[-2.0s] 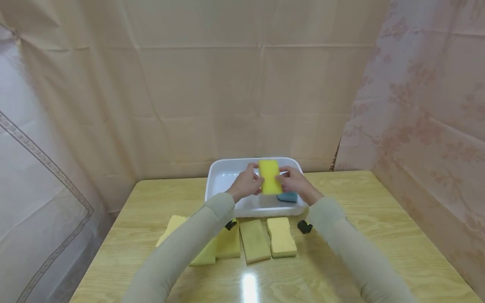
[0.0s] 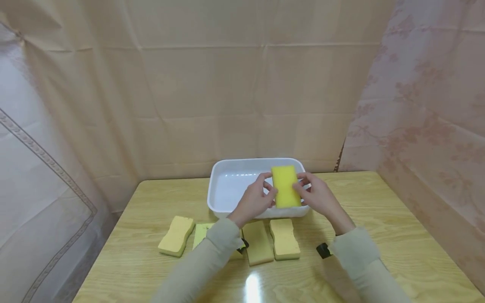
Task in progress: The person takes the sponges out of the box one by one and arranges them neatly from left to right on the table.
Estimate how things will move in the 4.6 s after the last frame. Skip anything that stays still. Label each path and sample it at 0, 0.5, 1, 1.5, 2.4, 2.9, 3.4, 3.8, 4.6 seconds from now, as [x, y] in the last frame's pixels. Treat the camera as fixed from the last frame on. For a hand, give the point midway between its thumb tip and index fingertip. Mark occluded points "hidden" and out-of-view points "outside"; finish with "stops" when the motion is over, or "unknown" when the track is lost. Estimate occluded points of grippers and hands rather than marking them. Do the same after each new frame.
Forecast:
bright yellow rectangular sponge: [286, 187] [296, 193] [304, 202] [310, 212] [317, 226] [317, 233] [317, 233] [315, 234] [312, 235]
left hand: [276, 182] [286, 188] [293, 196] [300, 206] [305, 228] [305, 234] [305, 235] [305, 236] [301, 241]
right hand: [295, 182] [305, 188] [313, 197] [319, 207] [324, 219] [324, 225] [323, 225] [322, 226] [319, 228]

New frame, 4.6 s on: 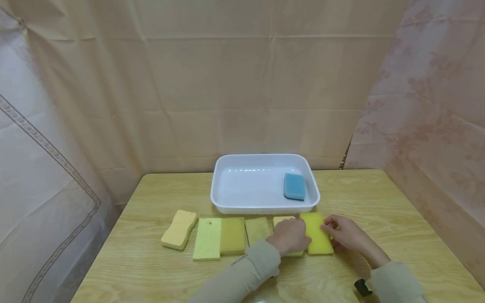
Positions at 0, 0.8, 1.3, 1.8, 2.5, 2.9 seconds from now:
left hand: [305, 239] [305, 241] [303, 240] [303, 240] [308, 223] [301, 205]
right hand: [323, 226] [322, 228] [322, 224] [320, 224] [320, 210] [314, 192]

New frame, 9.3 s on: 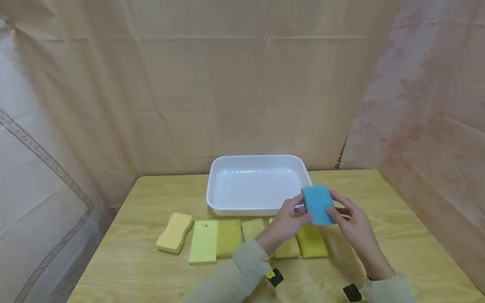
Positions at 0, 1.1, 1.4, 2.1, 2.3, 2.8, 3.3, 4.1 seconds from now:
blue sponge: [319, 205] [338, 219] [337, 223] [338, 227] stops
left hand: [313, 202] [332, 219] [332, 224] [336, 231] [336, 231] [337, 233] [335, 235] [333, 229]
right hand: [330, 198] [348, 213] [346, 217] [347, 222] stops

